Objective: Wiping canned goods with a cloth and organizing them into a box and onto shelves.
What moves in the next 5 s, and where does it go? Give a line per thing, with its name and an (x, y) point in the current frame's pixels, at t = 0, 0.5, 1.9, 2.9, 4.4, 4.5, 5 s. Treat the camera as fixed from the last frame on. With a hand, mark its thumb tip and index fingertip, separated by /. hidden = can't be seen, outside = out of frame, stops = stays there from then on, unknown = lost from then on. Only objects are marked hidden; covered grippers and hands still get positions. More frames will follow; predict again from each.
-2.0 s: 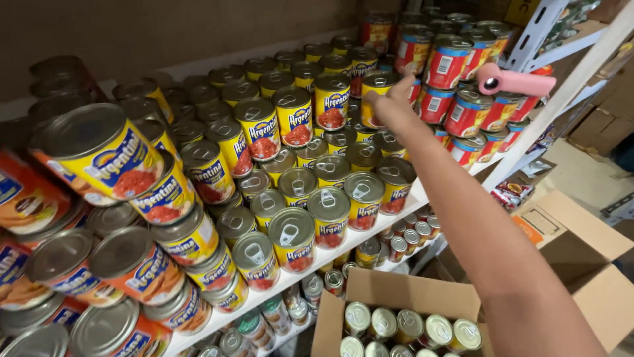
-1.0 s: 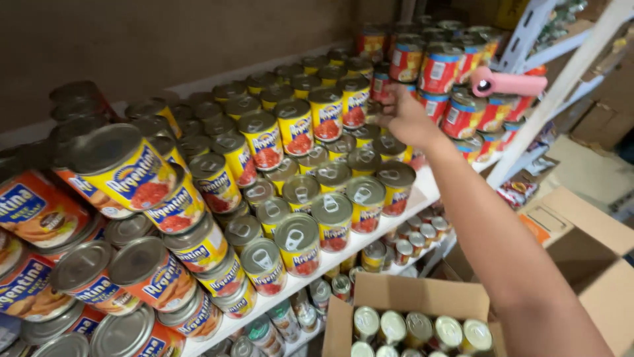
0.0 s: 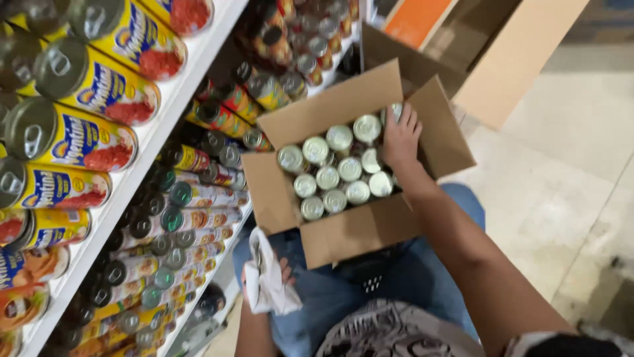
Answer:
yellow Argentina corned beef can: (394, 115) (411, 145) (317, 228) (279, 293) (300, 221) (299, 233) (305, 260)
white cloth with green scouring pad: (267, 276) (305, 261) (322, 212) (284, 247) (256, 234) (244, 193) (320, 251)
left hand: (247, 269)/(273, 254) (284, 245)/(312, 238) (340, 255)/(301, 202) (280, 280)/(256, 202) (278, 227)/(234, 215) (258, 218)/(216, 209) (334, 276)/(289, 210)
right hand: (378, 139)/(393, 104) (396, 156)/(441, 120) (349, 198)/(344, 142) (335, 277)/(310, 180) (325, 193)/(303, 179) (333, 204)/(315, 173) (371, 222)/(332, 129)

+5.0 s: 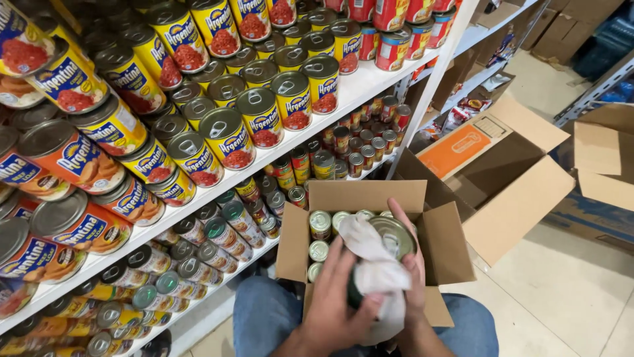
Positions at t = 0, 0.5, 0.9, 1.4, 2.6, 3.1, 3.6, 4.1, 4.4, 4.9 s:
yellow Argentina corned beef can: (388, 248) (381, 246) (378, 263) (382, 236) (363, 239) (371, 299) (374, 279) (364, 274) (366, 293) (380, 314)
white cloth with green scouring pad: (374, 270) (360, 262) (358, 253) (381, 264) (350, 248) (360, 296) (373, 266) (365, 263) (362, 278) (361, 295)
left hand: (379, 291)/(362, 237) (358, 260)/(351, 222) (351, 257)/(348, 212) (389, 286)/(364, 246) (347, 242)/(336, 211) (345, 354)/(344, 288) (379, 288)/(362, 246) (374, 292)/(356, 251) (367, 330)/(356, 281) (360, 339)/(355, 283)
right hand: (420, 252)/(394, 203) (383, 254)/(387, 202) (404, 267)/(384, 227) (406, 233)/(400, 212) (383, 249)/(360, 227) (387, 283)/(366, 264) (367, 268)/(364, 245) (375, 256)/(356, 246) (379, 270)/(361, 250) (374, 271)/(351, 259)

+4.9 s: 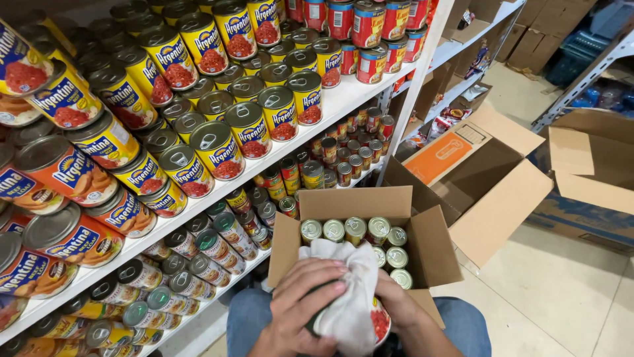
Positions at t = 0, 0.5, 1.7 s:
yellow Argentina corned beef can: (371, 317) (358, 245) (359, 244)
white cloth with green scouring pad: (347, 294) (349, 270) (334, 262)
left hand: (348, 335)/(341, 283) (353, 298)/(346, 273) (331, 265)/(318, 246)
right hand: (363, 276)/(341, 265) (378, 231)/(338, 234) (379, 229)/(349, 226)

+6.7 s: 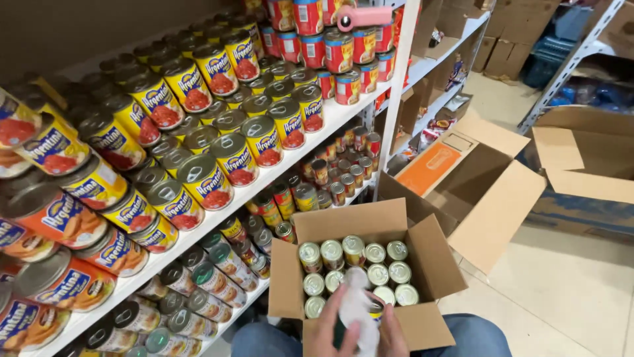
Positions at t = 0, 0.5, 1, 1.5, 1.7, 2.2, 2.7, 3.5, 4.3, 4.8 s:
yellow Argentina corned beef can: (371, 312) (375, 308) (369, 318) (384, 294) (385, 306) (378, 307) (391, 307) (398, 288) (381, 217) (366, 227)
white cloth with green scouring pad: (355, 312) (368, 297) (356, 322) (375, 309) (368, 311) (357, 308) (380, 309) (381, 299) (362, 225) (353, 227)
left hand: (355, 322)/(343, 290) (368, 326)/(362, 296) (332, 314)/(338, 293) (373, 331)/(360, 294) (356, 316)/(351, 285) (350, 312)/(337, 276) (376, 324)/(362, 285) (366, 280)/(363, 254) (360, 230)/(342, 197) (343, 225)/(337, 204)
right hand: (391, 308)/(365, 294) (397, 294)/(374, 279) (385, 302)/(380, 286) (404, 349)/(399, 323) (399, 301)/(390, 281) (390, 312)/(373, 273) (402, 307)/(387, 287) (403, 294)/(393, 270) (377, 231)/(381, 205) (367, 233)/(370, 216)

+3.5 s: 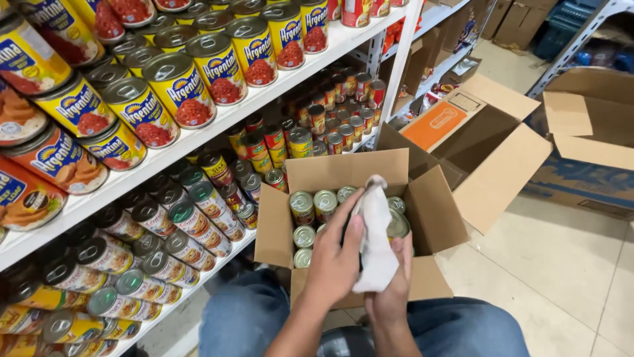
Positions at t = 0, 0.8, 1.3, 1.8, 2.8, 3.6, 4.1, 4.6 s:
yellow Argentina corned beef can: (392, 234) (382, 157) (364, 173) (353, 178) (397, 175) (368, 161) (373, 162) (365, 171)
white cloth with green scouring pad: (374, 238) (361, 160) (349, 170) (339, 180) (375, 180) (350, 167) (350, 173) (344, 173)
left hand: (360, 217)/(359, 193) (358, 164)/(341, 130) (339, 167)/(335, 146) (332, 178)/(324, 159) (366, 177)/(355, 148) (348, 177)/(326, 142) (344, 175)/(330, 145) (340, 170)/(329, 143)
right hand: (396, 240)/(388, 217) (376, 169)/(383, 145) (364, 178)/(369, 162) (352, 183)/(356, 172) (398, 179)/(392, 164) (379, 161)/(364, 151) (378, 169)/(372, 151) (369, 174)/(361, 159)

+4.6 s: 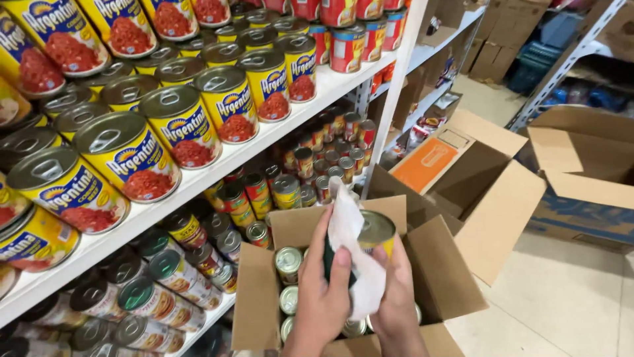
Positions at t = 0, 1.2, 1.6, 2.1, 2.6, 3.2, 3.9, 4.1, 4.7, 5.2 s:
yellow Argentina corned beef can: (373, 241) (366, 242) (383, 227) (366, 220) (363, 237) (345, 258) (353, 260) (379, 238) (373, 296) (368, 275)
white cloth with green scouring pad: (351, 253) (347, 233) (368, 239) (346, 237) (335, 246) (321, 251) (323, 257) (354, 264) (354, 293) (334, 285)
left hand: (346, 251)/(330, 212) (330, 231)/(339, 207) (365, 253)/(341, 211) (346, 249)/(321, 216) (325, 245)/(327, 220) (305, 250)/(320, 226) (318, 259)/(316, 230) (356, 273)/(330, 236) (349, 297)/(347, 254) (342, 294)/(346, 277)
right hand: (379, 247)/(366, 224) (376, 254)/(372, 219) (372, 234)/(377, 207) (396, 223)/(361, 208) (392, 245)/(366, 217) (356, 275)/(348, 221) (361, 289)/(354, 222) (418, 248)/(348, 226) (361, 288)/(335, 249) (355, 292)/(347, 255)

